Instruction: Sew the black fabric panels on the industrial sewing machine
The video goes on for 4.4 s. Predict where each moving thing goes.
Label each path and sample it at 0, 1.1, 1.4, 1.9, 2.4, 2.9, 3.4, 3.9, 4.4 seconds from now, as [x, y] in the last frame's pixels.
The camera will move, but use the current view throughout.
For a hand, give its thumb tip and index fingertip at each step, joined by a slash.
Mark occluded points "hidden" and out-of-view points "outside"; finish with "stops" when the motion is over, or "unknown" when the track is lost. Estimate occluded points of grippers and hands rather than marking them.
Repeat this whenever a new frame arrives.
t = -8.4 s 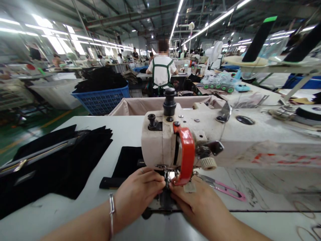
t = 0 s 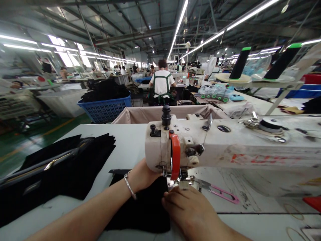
black zippered fabric panel: [140, 204] [134, 200] [134, 200] [134, 199] [133, 195] stops
left hand: [171, 163]/[171, 158] [150, 191]/[165, 188] [151, 192]/[165, 186] [152, 191]/[167, 186] [157, 218]/[167, 210] [152, 214]/[165, 204] [152, 209]/[165, 202] [153, 209]/[165, 207] [152, 210]/[165, 208]
right hand: [167, 208]/[160, 203] [170, 208]/[161, 205] [170, 210]/[160, 206] [167, 204]/[160, 205] [183, 189]/[182, 186] [177, 225]/[174, 219] [169, 227]/[169, 233] [193, 180]/[186, 181] [182, 188]/[181, 194]

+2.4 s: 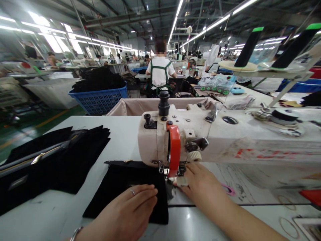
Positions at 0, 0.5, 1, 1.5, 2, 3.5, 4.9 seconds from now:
black zippered fabric panel: [128, 189] [128, 189] [127, 188] [129, 189] [128, 188] [127, 188] [128, 171]
left hand: [153, 212]/[164, 203] [148, 209]/[162, 198] [148, 203]/[162, 196] [149, 203]/[162, 201] [148, 204]/[161, 202] [147, 206]/[167, 191] unknown
right hand: [180, 182]/[179, 179] [174, 217]/[170, 212] [165, 220]/[165, 225] [191, 174]/[184, 175] [179, 183]/[179, 188] [161, 230]/[158, 215] [174, 208]/[173, 215]

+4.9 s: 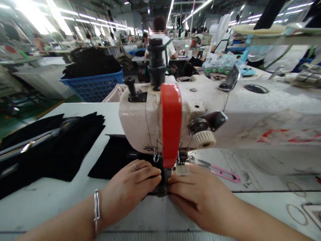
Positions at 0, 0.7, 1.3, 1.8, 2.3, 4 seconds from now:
black zippered fabric panel: [123, 159] [123, 160] [123, 160] [123, 155] [123, 143] [140, 211]
right hand: [173, 196]/[172, 201] [173, 190]/[164, 189] [178, 190]/[166, 190] [177, 189]/[160, 182] [172, 179]/[160, 167] [173, 202]/[168, 199]

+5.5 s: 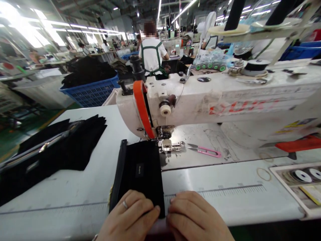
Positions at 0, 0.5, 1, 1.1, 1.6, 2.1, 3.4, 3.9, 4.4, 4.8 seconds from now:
black zippered fabric panel: [139, 177] [139, 165] [138, 154] [138, 150] [134, 139] [129, 128] [130, 171] [128, 165] [124, 152] [122, 144]

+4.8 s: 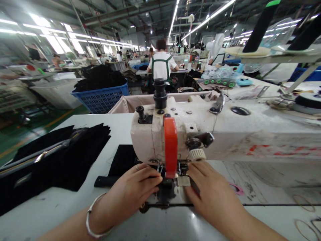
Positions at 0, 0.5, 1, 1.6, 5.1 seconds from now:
black zippered fabric panel: [125, 164] [126, 166] [127, 161] [127, 157] hidden
black zippered fabric panel: [40, 163] [40, 163] [40, 163] [40, 163] [54, 185]
left hand: [159, 186]/[164, 180] [162, 189]/[168, 184] [162, 179]/[166, 184] [162, 172]/[164, 177] outside/[12, 184]
right hand: [187, 179]/[182, 179] [177, 184]/[175, 186] [174, 183]/[168, 186] [173, 178]/[166, 178] unknown

